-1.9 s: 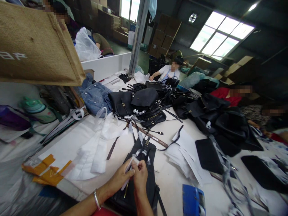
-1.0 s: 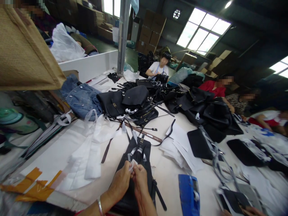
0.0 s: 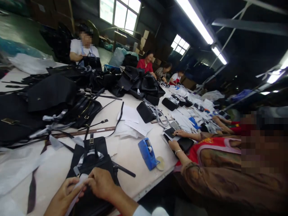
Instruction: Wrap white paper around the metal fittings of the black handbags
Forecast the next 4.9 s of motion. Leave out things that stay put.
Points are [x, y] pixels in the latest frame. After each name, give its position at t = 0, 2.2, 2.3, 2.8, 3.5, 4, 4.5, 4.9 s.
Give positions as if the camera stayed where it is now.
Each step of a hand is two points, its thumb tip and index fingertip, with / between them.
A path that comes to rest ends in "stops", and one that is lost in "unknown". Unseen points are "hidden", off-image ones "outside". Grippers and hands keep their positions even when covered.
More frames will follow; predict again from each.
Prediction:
white wrapping paper: [80, 186] [70, 192] [71, 192] [67, 187] [60, 199] [64, 199] [56, 202] [55, 197]
left hand: [86, 183]/[79, 181] [77, 182]/[73, 183] [78, 182]/[73, 183] [74, 182]/[70, 182] [63, 180]/[66, 181] [62, 191]/[67, 183] [50, 200]/[67, 192] [60, 198]/[68, 192]

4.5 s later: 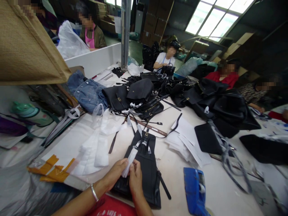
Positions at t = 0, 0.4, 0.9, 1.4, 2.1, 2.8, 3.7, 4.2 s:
left hand: [130, 160]/[135, 162] [134, 164]/[135, 163] [137, 168]/[133, 164] [139, 169]/[134, 169] [137, 169]/[134, 169] [133, 168]/[133, 164] [134, 164]/[133, 165] [130, 161]/[132, 162]
right hand: [133, 165]/[131, 162] [129, 167]/[130, 160] [189, 199]/[187, 188] [216, 215]/outside outside [134, 171]/[132, 172] [133, 167]/[137, 159] [129, 166]/[131, 160]

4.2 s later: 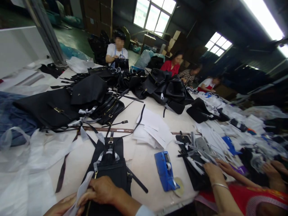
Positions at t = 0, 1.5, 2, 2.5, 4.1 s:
white wrapping paper: [81, 192] [89, 186] stops
right hand: [80, 201]/[85, 189] [169, 146]/[167, 144] [238, 161]/[233, 163] [161, 162]/[160, 159] unknown

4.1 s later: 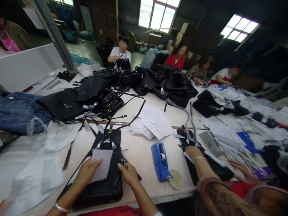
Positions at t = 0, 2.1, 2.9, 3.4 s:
white paper sheet: [101, 164] hidden hidden [118, 160]

